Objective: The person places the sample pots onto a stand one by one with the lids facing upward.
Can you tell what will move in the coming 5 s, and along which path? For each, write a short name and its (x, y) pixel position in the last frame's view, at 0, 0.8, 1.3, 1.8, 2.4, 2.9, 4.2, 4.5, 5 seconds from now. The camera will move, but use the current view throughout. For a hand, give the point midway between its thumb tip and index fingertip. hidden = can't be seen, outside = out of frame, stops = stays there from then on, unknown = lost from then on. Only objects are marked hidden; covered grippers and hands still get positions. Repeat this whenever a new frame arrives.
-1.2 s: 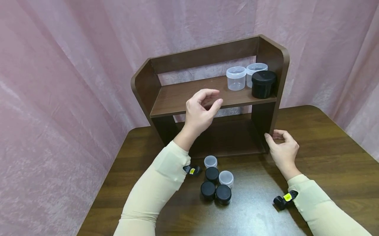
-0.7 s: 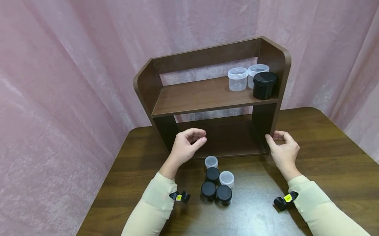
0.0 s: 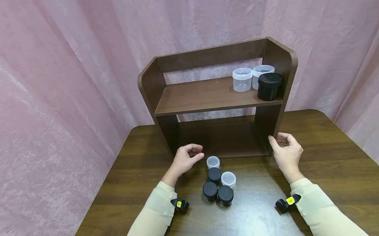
small black sample pot: (214, 175) (214, 175) (214, 175) (215, 176) (213, 174) (212, 172) (211, 155) (216, 146) (227, 116)
left hand: (201, 151) (210, 171) (211, 173) (211, 174) (210, 173) (208, 169) (205, 153) (211, 144) (222, 113)

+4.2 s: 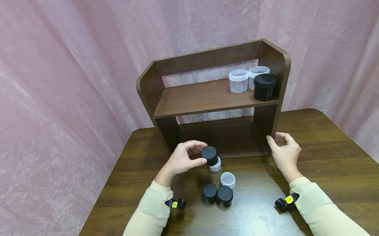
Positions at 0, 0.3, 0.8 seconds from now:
small black sample pot: (210, 155) (213, 146) (223, 117)
left hand: (204, 154) (208, 144) (218, 114)

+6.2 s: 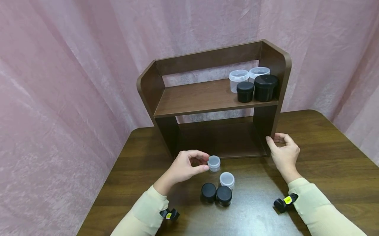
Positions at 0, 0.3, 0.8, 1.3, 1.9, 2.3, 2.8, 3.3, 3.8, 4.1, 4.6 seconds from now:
small black sample pot: (208, 191) (208, 191) (208, 191) (210, 192) (209, 192) (208, 191) (202, 175) (200, 156) (200, 127) (207, 110) (213, 90)
left hand: (207, 163) (204, 179) (207, 188) (208, 189) (208, 189) (206, 188) (201, 172) (198, 154) (198, 125) (204, 107) (210, 84)

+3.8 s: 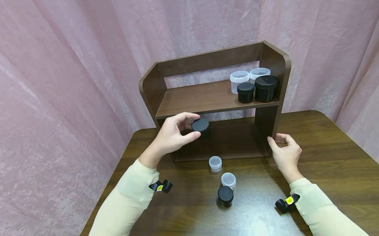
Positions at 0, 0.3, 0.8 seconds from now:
small black sample pot: (201, 128) (207, 111) (213, 91)
left hand: (199, 126) (205, 107) (211, 85)

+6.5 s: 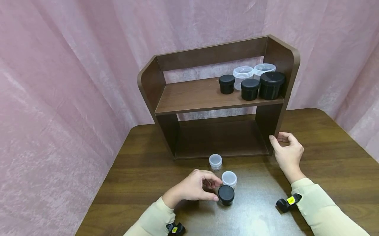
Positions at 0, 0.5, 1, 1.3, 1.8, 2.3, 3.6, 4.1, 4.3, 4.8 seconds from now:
small black sample pot: (226, 195) (226, 195) (227, 194) (227, 195) (227, 196) (228, 197) (222, 191) (217, 181) (215, 176) (210, 167)
left hand: (218, 191) (220, 193) (221, 193) (223, 193) (223, 194) (224, 195) (218, 188) (214, 179) (212, 175) (207, 166)

